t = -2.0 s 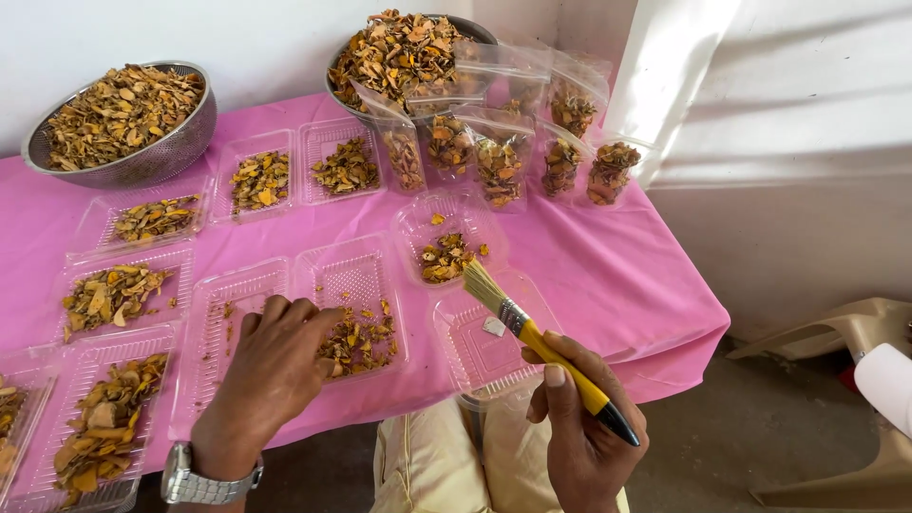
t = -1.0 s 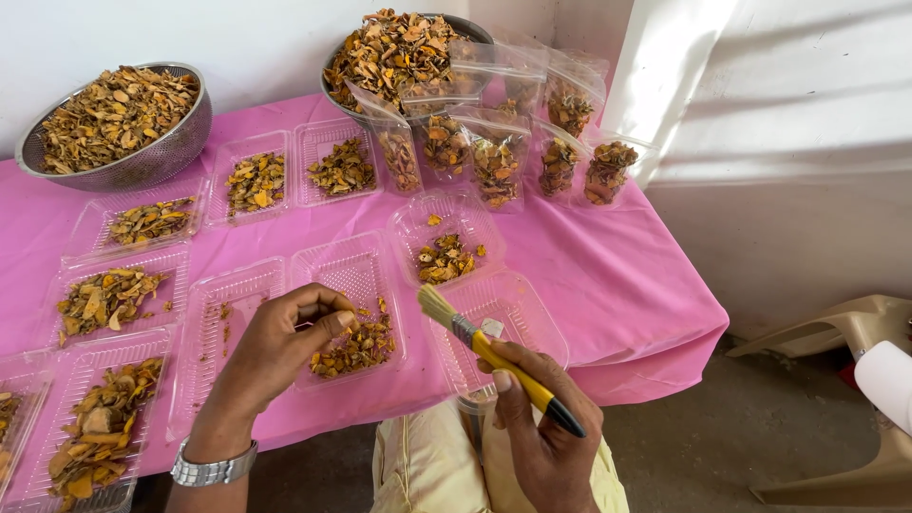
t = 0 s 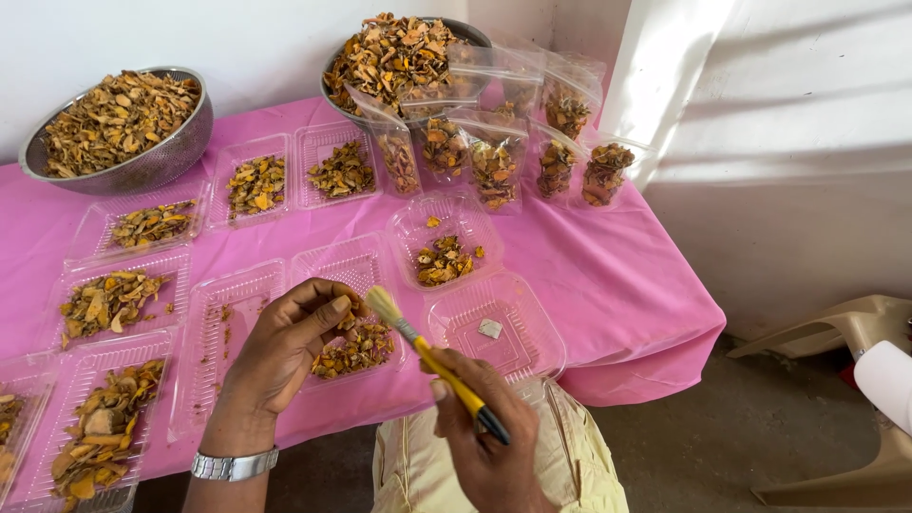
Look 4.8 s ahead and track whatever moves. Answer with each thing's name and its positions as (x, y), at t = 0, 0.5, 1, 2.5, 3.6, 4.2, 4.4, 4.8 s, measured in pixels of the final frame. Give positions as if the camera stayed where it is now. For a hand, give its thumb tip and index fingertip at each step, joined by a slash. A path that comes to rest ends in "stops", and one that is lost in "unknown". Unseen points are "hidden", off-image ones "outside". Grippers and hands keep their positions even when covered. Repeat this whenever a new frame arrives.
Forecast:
yellow-handled paintbrush: (433, 361) (553, 342) (554, 342) (464, 363) (450, 344) (540, 341) (526, 347) (491, 357)
small dried turmeric slice: (355, 304) (435, 224) hidden hidden hidden hidden hidden hidden
small dried turmeric slice: hidden hidden hidden (349, 318) (355, 282) hidden hidden hidden
left hand: (343, 307)/(350, 300) (437, 247)/(435, 243) (369, 294)/(373, 281) (345, 325)/(362, 307) (351, 288)/(353, 284) (357, 346)/(362, 320) (352, 357)/(361, 320) (350, 330)/(355, 335)
right hand: (439, 390)/(440, 351) (560, 370)/(559, 336) (560, 366)/(558, 333) (470, 382)/(465, 351) (456, 373)/(455, 333) (545, 361)/(544, 331) (535, 368)/(535, 336) (495, 379)/(493, 345)

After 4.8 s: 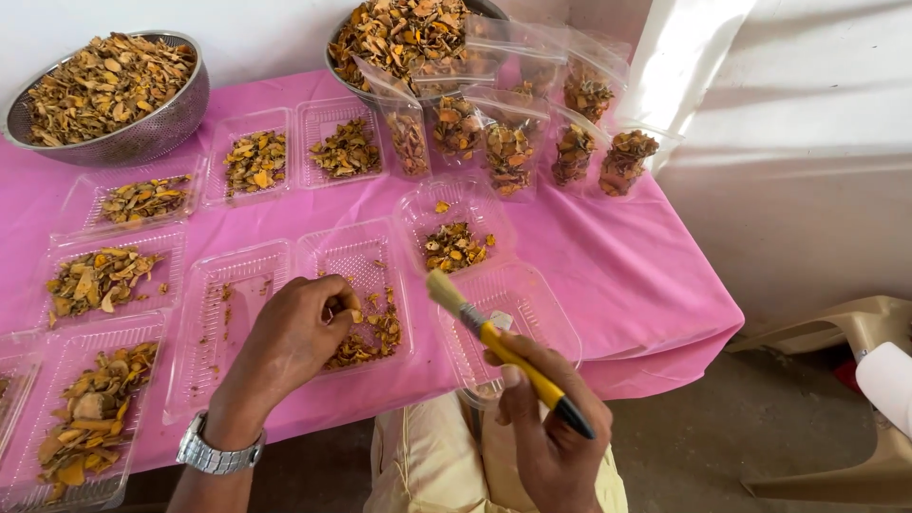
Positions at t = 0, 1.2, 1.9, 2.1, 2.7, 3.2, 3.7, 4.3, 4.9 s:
yellow-handled paintbrush: (506, 352) (451, 364) (393, 365) (401, 363) (558, 338) (560, 340) (544, 342) (468, 359) (433, 339)
small dried turmeric slice: (356, 315) (354, 312) (336, 300) (339, 301) (449, 227) hidden hidden hidden hidden
left hand: (352, 317)/(358, 323) (355, 311)/(359, 310) (332, 301)/(349, 294) (339, 302)/(354, 297) (446, 228)/(451, 229) (345, 341)/(375, 299) (365, 342)/(371, 340) (352, 310)/(355, 301) (346, 303)/(353, 293)
right hand: (510, 376)/(509, 339) (457, 385)/(451, 353) (399, 390)/(394, 360) (406, 391)/(399, 356) (565, 359)/(566, 327) (568, 358)/(566, 328) (551, 361)/(550, 331) (470, 382)/(469, 347) (440, 374)/(440, 326)

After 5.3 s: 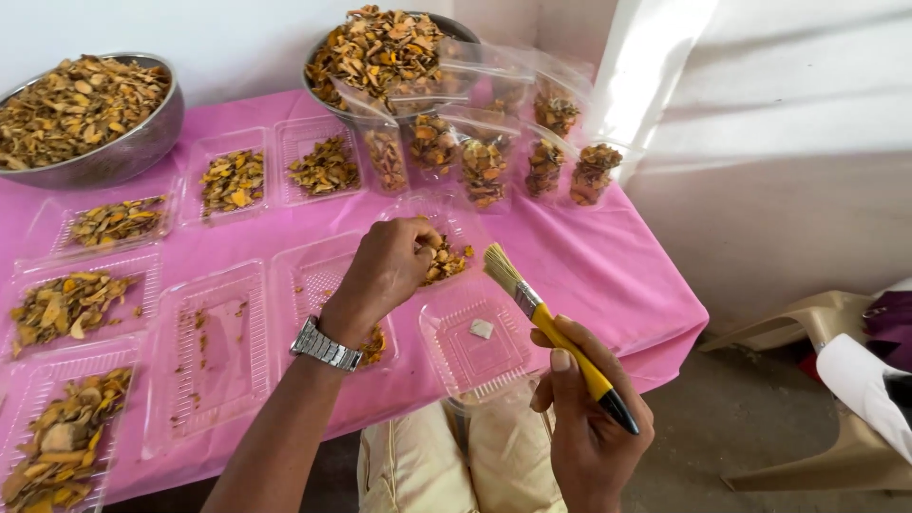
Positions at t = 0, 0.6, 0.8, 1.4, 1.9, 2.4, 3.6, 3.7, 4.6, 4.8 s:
yellow-handled paintbrush: (556, 333) (551, 341) (557, 337) (541, 339) (537, 339) (536, 341) (534, 337) (548, 337) (358, 302) (328, 284)
pinch of dried turmeric bits: hidden hidden hidden (374, 337) (382, 336) (382, 333) (407, 248) hidden hidden hidden
left hand: (424, 251)/(441, 261) (356, 374)/(379, 332) (379, 373)/(391, 327) (396, 358)/(392, 332) (391, 347)/(386, 344) (390, 346)/(384, 352) (410, 253)/(421, 258) (415, 251)/(398, 272) (326, 414)/(311, 392) (315, 408)/(302, 381)
right hand: (563, 359)/(565, 323) (556, 362)/(555, 328) (562, 359)/(562, 326) (548, 359)/(547, 327) (544, 360)/(543, 328) (542, 361)/(539, 330) (540, 360)/(541, 328) (554, 357)/(554, 326) (368, 320)/(337, 289) (333, 289)/(314, 275)

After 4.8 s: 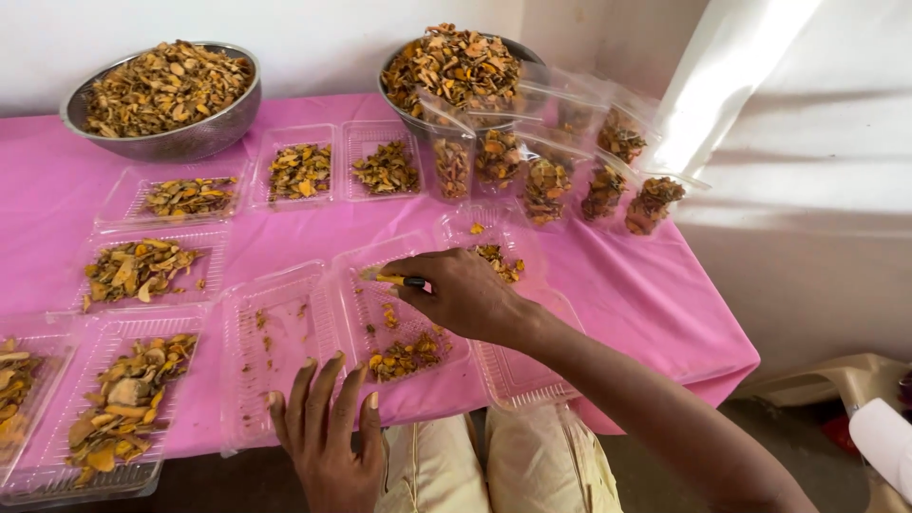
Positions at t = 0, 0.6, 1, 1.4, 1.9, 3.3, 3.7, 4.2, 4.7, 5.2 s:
yellow-handled paintbrush: (395, 279) (415, 266) (430, 267) (444, 300) (424, 314) (400, 305) (417, 301) (416, 326) (508, 280) (587, 295)
left hand: (371, 398)/(361, 370) (370, 393)/(363, 379) (378, 392)/(365, 376) (385, 386)/(371, 367) (381, 385)/(365, 364) (369, 386)/(357, 368) (369, 388)/(358, 372) (367, 384)/(358, 369) (392, 360)/(389, 326) (411, 356)/(422, 331)
right hand: (400, 285)/(383, 269) (418, 281)/(403, 264) (433, 278)/(419, 259) (431, 308)/(433, 303) (422, 323)/(410, 309) (411, 310)/(388, 307) (428, 310)/(403, 312) (435, 331)/(399, 333) (507, 301)/(482, 277) (592, 335)/(583, 294)

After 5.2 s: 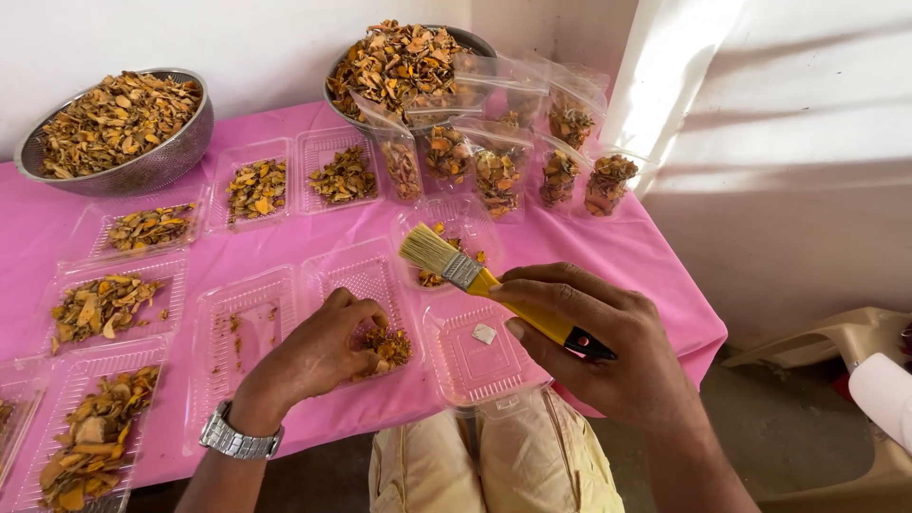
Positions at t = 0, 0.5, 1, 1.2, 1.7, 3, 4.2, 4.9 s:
yellow-handled paintbrush: (502, 291) (497, 326) (428, 360) (399, 377) (397, 372) (570, 353) (391, 332) (404, 326)
pinch of dried turmeric bits: hidden (375, 343) (360, 314) (348, 312) (343, 311) (447, 249) hidden hidden
left hand: (373, 362)/(384, 336) (382, 360)/(390, 354) (371, 328)/(370, 315) (358, 324)/(364, 307) (354, 323)/(360, 309) (435, 252)/(455, 255) (362, 387)/(352, 372) (364, 389)/(351, 370)
right hand: (511, 331)/(497, 291) (508, 364)/(494, 327) (425, 386)/(420, 347) (403, 397)/(391, 367) (400, 394)/(388, 364) (574, 380)/(578, 343) (392, 327)/(411, 345) (390, 331)/(393, 332)

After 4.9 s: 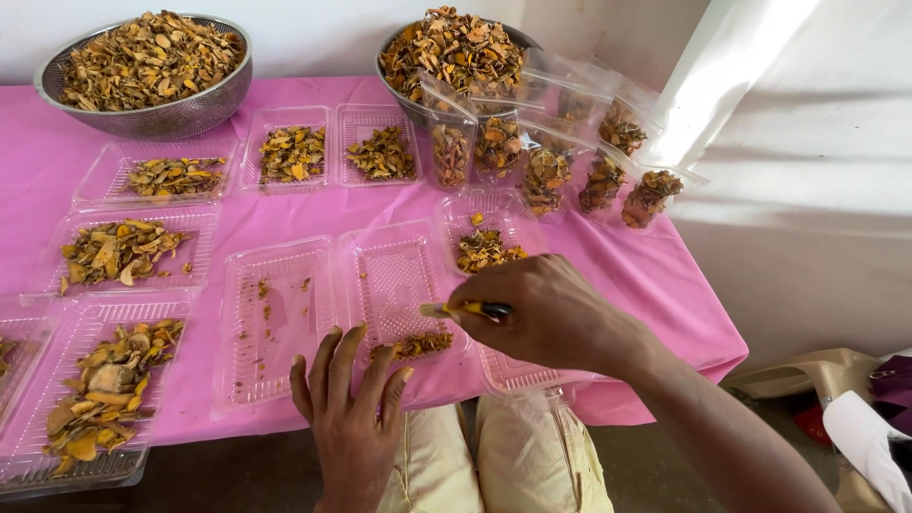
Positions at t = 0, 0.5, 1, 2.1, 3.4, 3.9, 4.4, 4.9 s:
yellow-handled paintbrush: (467, 309) (425, 307) (408, 280) (404, 290) (390, 303) (406, 319) (465, 306) (540, 316)
left hand: (406, 369)/(393, 349) (408, 366)/(393, 350) (400, 367)/(387, 350) (400, 364)/(387, 349) (384, 375)/(363, 356) (383, 373)/(366, 355) (386, 354)/(384, 308) (399, 339)/(371, 329)
right hand: (455, 313)/(453, 314) (416, 301)/(442, 326) (397, 272)/(414, 289) (397, 284)/(417, 306) (383, 317)/(381, 318) (404, 333)/(391, 334) (453, 312)/(443, 304) (529, 328)/(523, 314)

